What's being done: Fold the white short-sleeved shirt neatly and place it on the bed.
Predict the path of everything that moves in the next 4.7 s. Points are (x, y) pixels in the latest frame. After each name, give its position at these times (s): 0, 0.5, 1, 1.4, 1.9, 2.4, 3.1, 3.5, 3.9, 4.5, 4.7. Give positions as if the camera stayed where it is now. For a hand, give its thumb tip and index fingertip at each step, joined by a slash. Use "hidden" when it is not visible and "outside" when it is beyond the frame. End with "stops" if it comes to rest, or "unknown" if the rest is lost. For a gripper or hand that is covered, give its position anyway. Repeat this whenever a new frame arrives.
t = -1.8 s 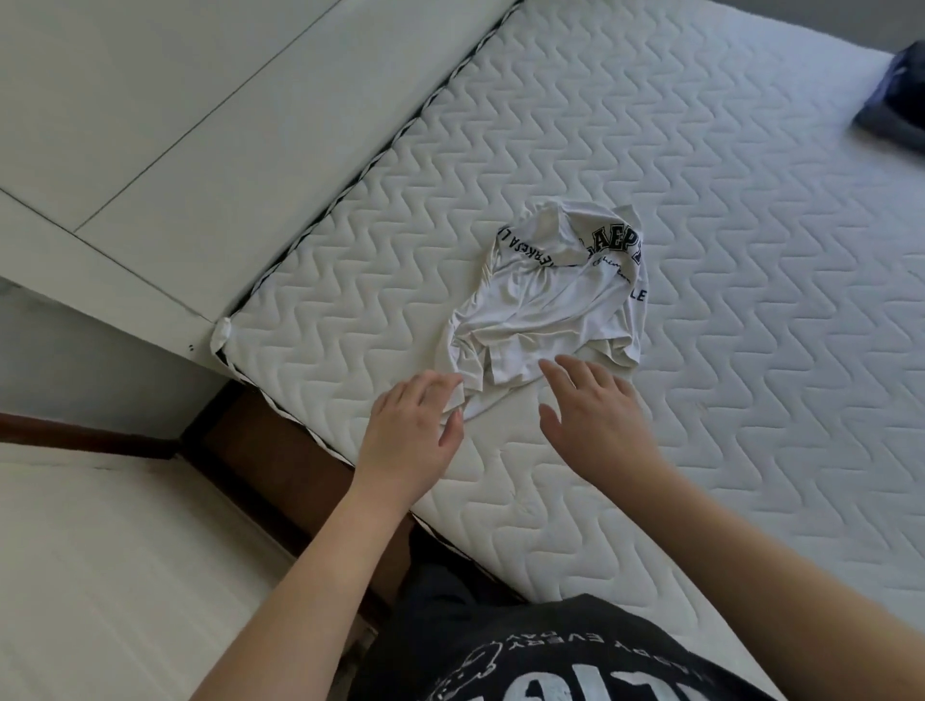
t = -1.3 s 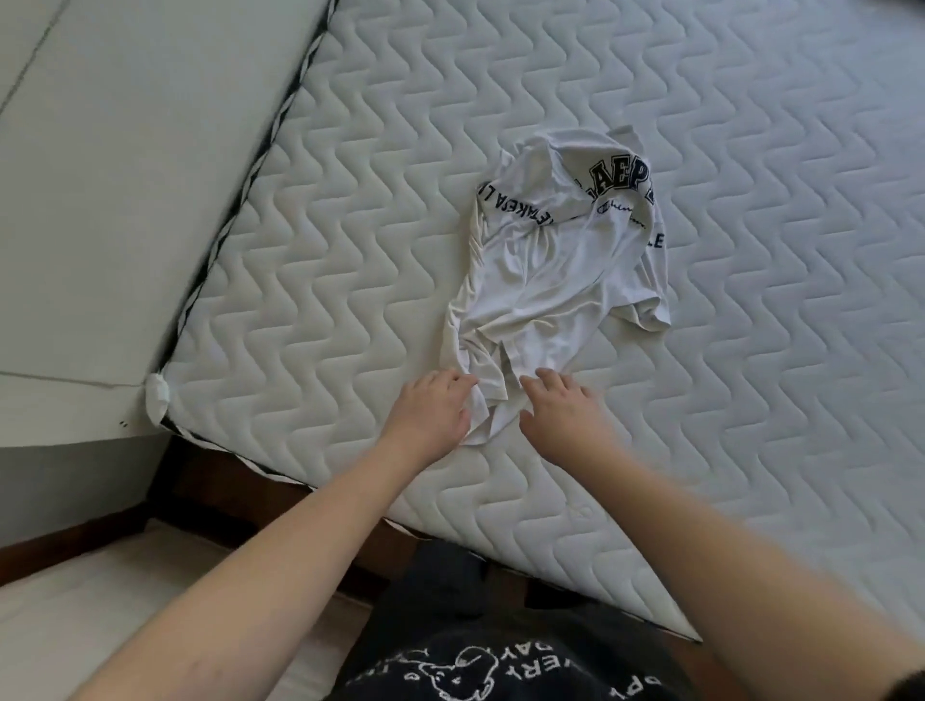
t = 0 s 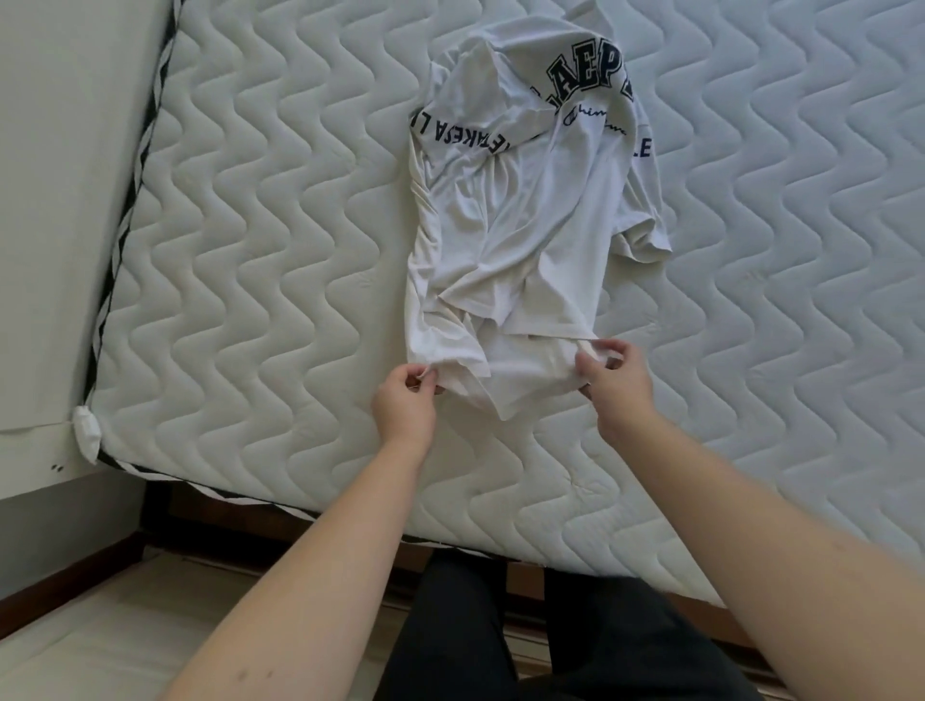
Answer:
white short-sleeved shirt: (523, 217) (567, 230) (628, 290) (634, 323) (590, 306) (589, 357) (615, 348) (613, 394) (582, 382) (584, 404) (588, 376)
left hand: (429, 369)/(427, 372) (457, 369)/(462, 365) (520, 401)/(559, 409) (578, 457)/(535, 473) (510, 346)/(540, 341) (783, 307)/(861, 262) outside unknown
right hand: (579, 351)/(593, 344) (700, 381)/(688, 379) (813, 442)/(784, 435) (804, 480)/(821, 478) (690, 460)/(711, 394) (759, 355)/(718, 358) (794, 389)/(800, 401) (850, 393)/(806, 371) outside (797, 321)/(814, 394) outside

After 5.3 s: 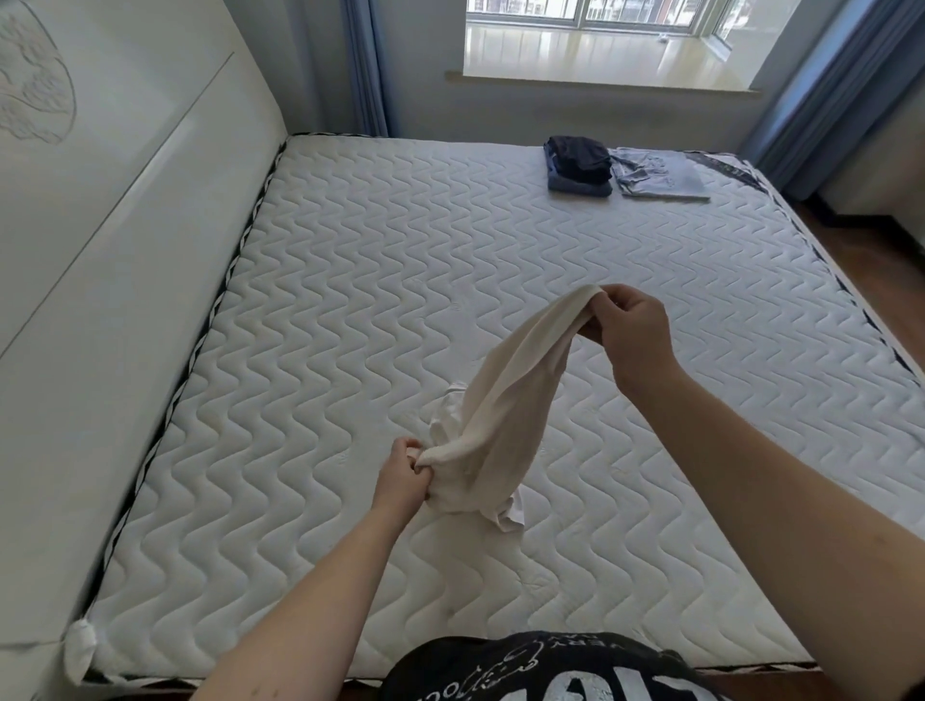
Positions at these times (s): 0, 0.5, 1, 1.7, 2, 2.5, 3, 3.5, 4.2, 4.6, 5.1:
white short-sleeved shirt: (494, 422) (512, 431) (519, 463) (537, 506) (535, 510) (533, 289) (572, 118) (540, 319) (529, 367) (533, 393) (527, 435)
left hand: (424, 469)/(424, 453) (461, 470)/(454, 477) (437, 458)/(412, 467) (360, 578)/(365, 587) (404, 541)/(413, 522) (430, 186)/(438, 183) (369, 67)/(385, 69) (385, 369)/(392, 361) (410, 433)/(405, 439) (390, 496)/(390, 503) (381, 593)/(374, 599)
right hand: (588, 297)/(575, 300) (633, 338)/(622, 336) (679, 418)/(675, 429) (734, 558)/(736, 581) (692, 572)/(683, 571) (681, 169)/(674, 170) (775, 103)/(776, 92) (681, 383)/(675, 384) (655, 452)/(650, 458) (675, 512)/(679, 519) (684, 591)/(692, 599)

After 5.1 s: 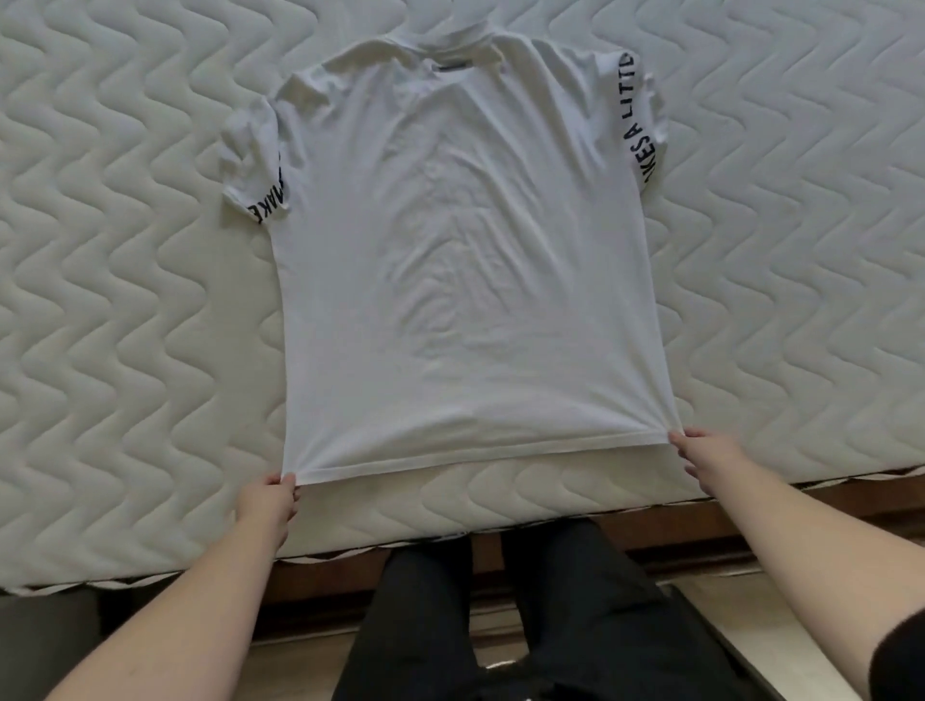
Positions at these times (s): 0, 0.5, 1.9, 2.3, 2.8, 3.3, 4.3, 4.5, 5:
white short-sleeved shirt: (462, 253) (476, 287) (453, 231) (437, 232) (444, 241) (416, 234) (430, 245) (436, 248) (430, 238)
left hand: (290, 479)/(288, 480) (312, 520)/(307, 524) (284, 190)/(253, 157) (247, 161)/(239, 179) (222, 248)/(235, 263) (217, 229)/(217, 254) (194, 209)/(197, 215) (187, 248)/(187, 235) (188, 211)/(192, 230)
right hand: (667, 432)/(677, 434) (677, 465)/(684, 467) (332, 163)/(329, 126) (328, 166)/(327, 129) (329, 168)/(330, 135) stops

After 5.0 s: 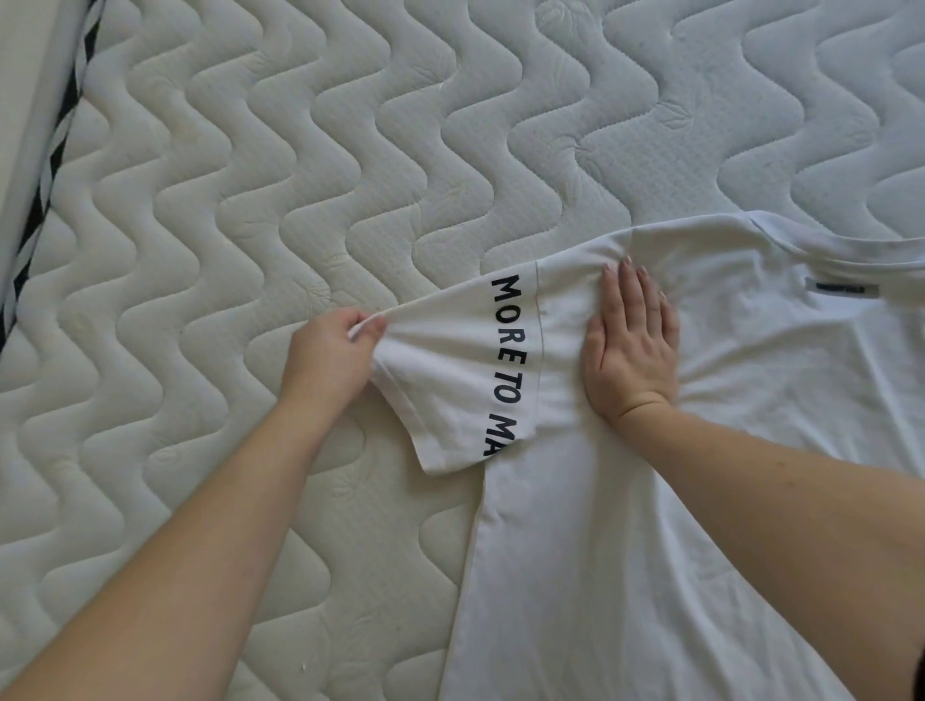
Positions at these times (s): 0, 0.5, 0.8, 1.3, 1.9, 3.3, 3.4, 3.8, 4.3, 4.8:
white short-sleeved shirt: (744, 499) (758, 493) (757, 493) (766, 507) (857, 581) (847, 537) (881, 543) (813, 526) (859, 524) (875, 525)
left hand: (381, 317)/(373, 341) (531, 271)/(501, 257) (524, 246)/(513, 253) (539, 316)/(534, 272) outside outside outside outside outside outside
right hand: (599, 319)/(612, 266) (603, 321)/(622, 266) (601, 323)/(621, 269) (604, 328)/(620, 265) outside outside outside outside outside outside

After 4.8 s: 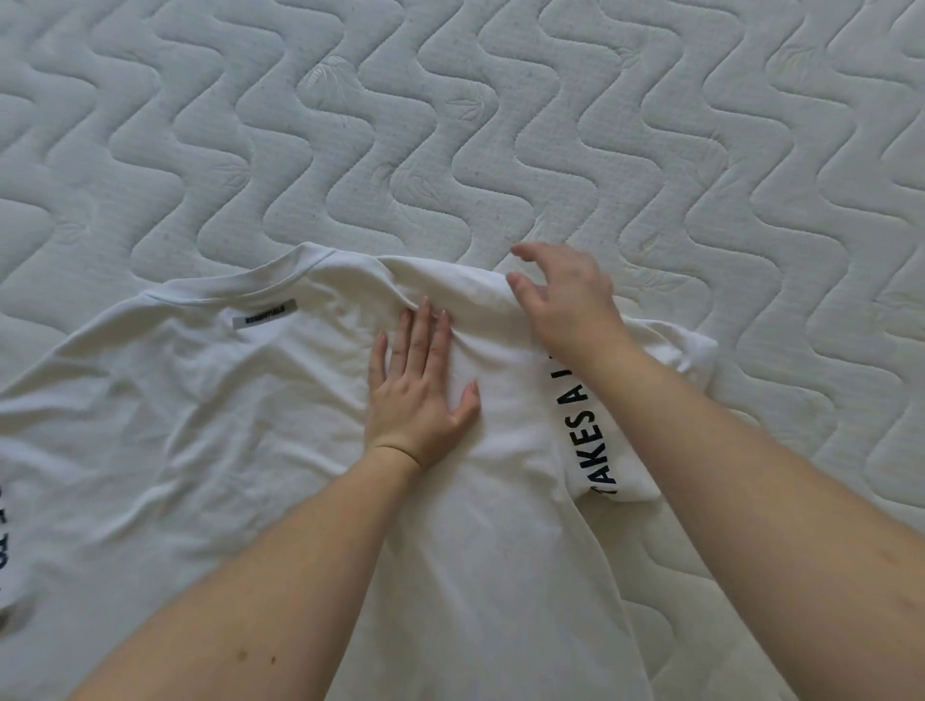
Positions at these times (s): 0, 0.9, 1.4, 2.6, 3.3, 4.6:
white short-sleeved shirt: (332, 520) (331, 512) (336, 521) (397, 539) (415, 551) (381, 564)
left hand: (470, 382)/(435, 312) (467, 381)/(453, 321) (467, 383)/(466, 325) (628, 349)/(618, 307) (687, 313)/(679, 319) (704, 371)/(742, 314)
right hand: (510, 271)/(513, 249) (381, 246)/(395, 243) (650, 308)/(659, 319) (685, 403)/(667, 425) (650, 466)/(674, 499) (630, 484)/(653, 514)

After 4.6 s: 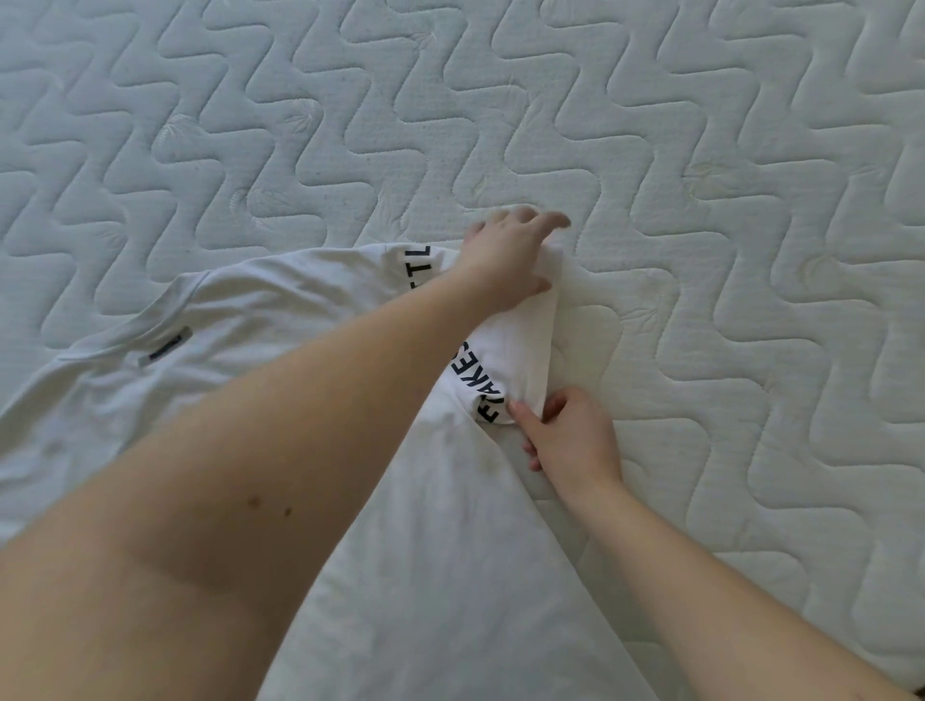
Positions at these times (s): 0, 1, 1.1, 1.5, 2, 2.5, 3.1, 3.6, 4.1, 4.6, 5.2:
white short-sleeved shirt: (303, 528) (284, 550) (282, 542) (297, 534) (261, 512) (260, 508) (243, 507) (249, 511) (261, 510) (277, 563) (231, 599)
left hand: (546, 279)/(562, 219) (456, 399)/(454, 398) (448, 386)/(446, 365) (382, 316)/(372, 267) (300, 311)/(266, 263) (242, 341)/(216, 306) (254, 341)/(236, 299) (209, 267)/(196, 271) (207, 259)/(192, 238) (381, 461)/(356, 392) (372, 446)/(393, 423)
right hand: (510, 396)/(540, 416) (526, 301)/(543, 299) (501, 281)/(518, 253) (491, 277)/(514, 267) (496, 255)/(495, 218) (252, 329)/(244, 284) (430, 255)/(448, 240) (399, 251)/(418, 261) (400, 251)/(421, 260) (478, 291)/(516, 261) (364, 328)/(340, 327)

